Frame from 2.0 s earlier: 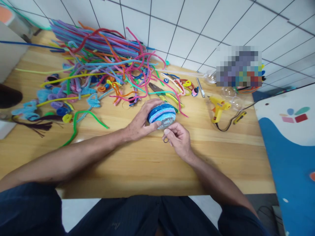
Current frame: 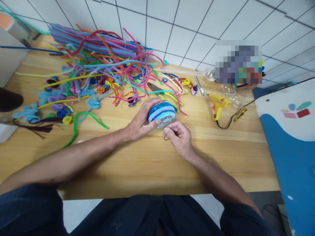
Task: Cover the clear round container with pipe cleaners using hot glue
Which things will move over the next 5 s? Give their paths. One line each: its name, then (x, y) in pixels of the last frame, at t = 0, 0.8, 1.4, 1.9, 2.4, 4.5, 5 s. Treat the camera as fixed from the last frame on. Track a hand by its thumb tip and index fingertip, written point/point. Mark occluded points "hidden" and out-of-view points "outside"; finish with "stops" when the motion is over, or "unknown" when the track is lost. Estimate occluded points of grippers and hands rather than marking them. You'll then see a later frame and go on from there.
small metal scissors: (165, 132) (167, 134) (166, 132) (166, 132) (177, 128) (196, 114) (196, 114)
right hand: (164, 128)/(166, 131) (165, 129)/(166, 131) (164, 128)/(166, 130) (164, 129)/(166, 131) (175, 125)/(177, 128) (116, 184)/(120, 182) (131, 170)/(132, 165)

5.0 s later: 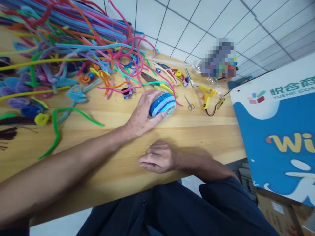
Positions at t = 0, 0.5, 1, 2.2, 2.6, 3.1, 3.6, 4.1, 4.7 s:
right hand: (138, 165)/(137, 160) (177, 131)/(170, 127) (185, 135)/(179, 129) (190, 103)/(189, 113) (181, 104)/(182, 108) (183, 103)/(184, 108) (189, 99)/(187, 107) (176, 112)/(178, 102) (166, 117)/(174, 97)

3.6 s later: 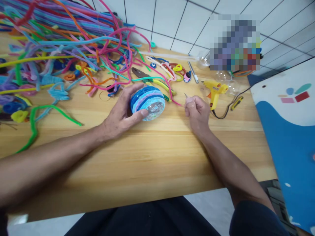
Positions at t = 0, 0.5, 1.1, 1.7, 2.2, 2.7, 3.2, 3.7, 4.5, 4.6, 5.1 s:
small metal scissors: (188, 98) (192, 103) stops
left hand: (146, 116)/(144, 86) (147, 114)/(145, 86) (152, 113)/(148, 86) (148, 115)/(146, 84) stops
right hand: (185, 97)/(184, 107) (166, 112)/(171, 101) (153, 118)/(165, 94) (152, 118)/(164, 93) (152, 119)/(164, 93) (153, 118)/(164, 93) (155, 118)/(163, 93) stops

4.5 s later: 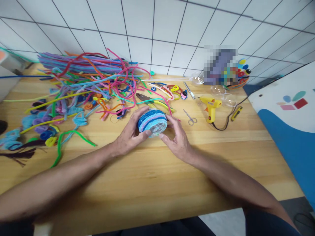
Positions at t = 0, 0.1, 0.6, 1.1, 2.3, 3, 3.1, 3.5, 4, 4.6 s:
wavy pink pipe cleaner: (168, 104) (168, 104) (168, 104) (169, 107) (166, 96) (165, 97) (166, 97) (166, 98) hidden hidden
left hand: (150, 133)/(149, 108) (150, 133)/(149, 108) (151, 133)/(150, 108) (153, 134)/(152, 108) (150, 130)/(152, 108) (87, 71)/(93, 78) (79, 72)/(86, 83) (89, 86)/(93, 87) (50, 56)/(52, 62) (56, 64)/(62, 70)
right hand: (159, 135)/(164, 114) (158, 134)/(164, 114) (158, 134)/(164, 114) (169, 120)/(169, 114) (167, 97)/(169, 98) (162, 94)/(163, 95) (161, 94)/(162, 96) (159, 96)/(161, 99) (160, 98)/(161, 100) (158, 101)/(160, 102)

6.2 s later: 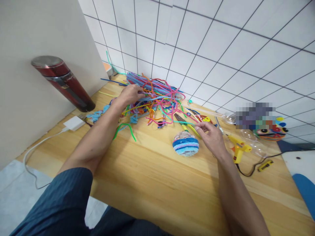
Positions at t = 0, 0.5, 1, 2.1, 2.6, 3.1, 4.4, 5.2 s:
red pipe cleaner: hidden hidden (144, 53) (203, 120) (213, 118) (212, 122) (211, 117) (211, 117)
orange pipe cleaner: hidden hidden hidden hidden hidden (149, 92) (193, 122) (218, 110)
left hand: (145, 95)/(143, 95) (148, 87)/(145, 80) (147, 60)/(146, 69) (168, 111)/(171, 113) (161, 104)/(161, 105) (151, 89)/(150, 91) (171, 120)/(173, 122) (167, 109)/(169, 103)
right hand: (194, 126)/(194, 128) (194, 127)/(193, 127) (196, 127)/(194, 128) (218, 116)/(211, 120) (216, 117)/(212, 117) (200, 122)/(198, 119) (200, 121)/(195, 122) (234, 117)/(226, 121)

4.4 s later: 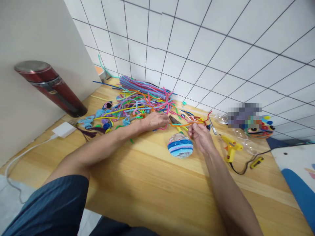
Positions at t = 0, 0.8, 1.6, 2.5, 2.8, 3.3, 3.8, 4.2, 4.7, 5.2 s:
orange pipe cleaner: (186, 124) (209, 112) (189, 123) stops
pink pipe cleaner: hidden hidden (169, 103) (148, 82) (151, 91) (172, 114) (199, 101) (197, 124) (192, 125) (192, 125)
light blue pipe cleaner: hidden hidden hidden (154, 84) (154, 86) (147, 94) (154, 94) (158, 98) (156, 100) (156, 100)
left hand: (165, 122)/(168, 124) (161, 111)/(163, 105) (158, 108)/(160, 110) (154, 89)/(149, 96) (154, 87)/(149, 93) (146, 85)/(142, 89) (154, 99)/(155, 97) (152, 112)/(155, 106) (130, 101)/(131, 100) (126, 88)/(122, 89)
right hand: (193, 123)/(188, 124) (224, 117)/(218, 121) (182, 114)/(182, 116) (155, 104)/(155, 103) (160, 106)/(160, 110) (186, 121)/(190, 126) (210, 119)/(213, 125) (204, 126)/(206, 128) (196, 123)/(196, 123) (190, 122)/(188, 122)

